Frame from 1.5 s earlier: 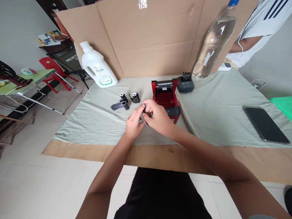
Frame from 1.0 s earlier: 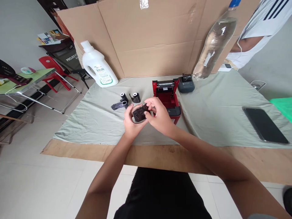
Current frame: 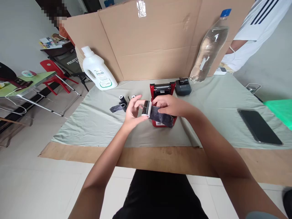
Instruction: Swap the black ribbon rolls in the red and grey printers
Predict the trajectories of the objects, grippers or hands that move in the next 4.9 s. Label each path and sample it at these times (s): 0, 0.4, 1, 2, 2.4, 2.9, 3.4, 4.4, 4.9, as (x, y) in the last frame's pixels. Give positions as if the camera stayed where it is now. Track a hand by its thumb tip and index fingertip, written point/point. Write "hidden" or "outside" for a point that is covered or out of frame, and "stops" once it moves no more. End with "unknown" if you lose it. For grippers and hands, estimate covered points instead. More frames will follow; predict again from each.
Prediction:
black ribbon roll with white core: (148, 109) (161, 108) (164, 107) (133, 108) (144, 113) (140, 115) (143, 120) (133, 121) (140, 123)
red printer with hinged black lid: (163, 103) (163, 103) (163, 103) (168, 106) (170, 108) stops
left hand: (149, 118)/(142, 96) (155, 112)/(163, 98) (164, 104)/(168, 103) (135, 107)/(134, 101) (141, 111)/(141, 112) (140, 121)/(133, 111) (146, 133)/(139, 120) (133, 131)/(129, 112) (141, 127)/(145, 118)
right hand: (160, 114)/(152, 108) (175, 112)/(167, 106) (169, 111)/(167, 106) (164, 93)/(165, 96) (144, 116)/(141, 111) (140, 116)/(139, 111) (141, 117)/(139, 109) (142, 121)/(139, 117) (140, 127)/(145, 116)

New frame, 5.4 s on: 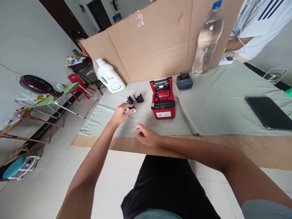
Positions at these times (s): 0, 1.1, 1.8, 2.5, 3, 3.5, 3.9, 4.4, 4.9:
black ribbon roll with crinkled tail: hidden (126, 101) (126, 89) (155, 92) (156, 96) (158, 99) (153, 98) (154, 93) (157, 93)
left hand: (136, 109)/(134, 107) (129, 101)/(126, 104) (125, 92)/(125, 94) (152, 94)/(154, 94) (149, 94)/(155, 94) (156, 106)/(155, 90) (144, 94)/(153, 96) (157, 99)/(156, 104) (155, 98)/(152, 102)
right hand: (138, 138)/(137, 132) (138, 136)/(135, 131) (146, 106)/(145, 106) (162, 93)/(163, 93) (157, 93)/(156, 91) (156, 95)/(152, 91) (157, 97)/(151, 93) (153, 90)/(155, 84) (157, 94)/(156, 90)

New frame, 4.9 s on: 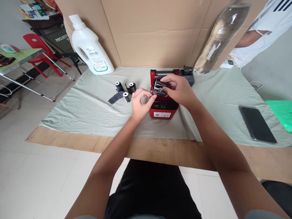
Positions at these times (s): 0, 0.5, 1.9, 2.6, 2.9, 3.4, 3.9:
black ribbon roll with crinkled tail: (161, 88) (162, 97) stops
left hand: (156, 95)/(151, 98) (153, 101)/(154, 96) (152, 94)/(149, 83) (152, 96)/(152, 88) (148, 99)/(151, 95) (147, 101)/(153, 98) (150, 103)/(153, 101)
right hand: (160, 90)/(159, 84) (163, 97)/(161, 95) (172, 97)/(170, 85) (171, 98)/(170, 96) (180, 98)/(176, 105) (181, 98)/(178, 102) (180, 99)/(179, 102)

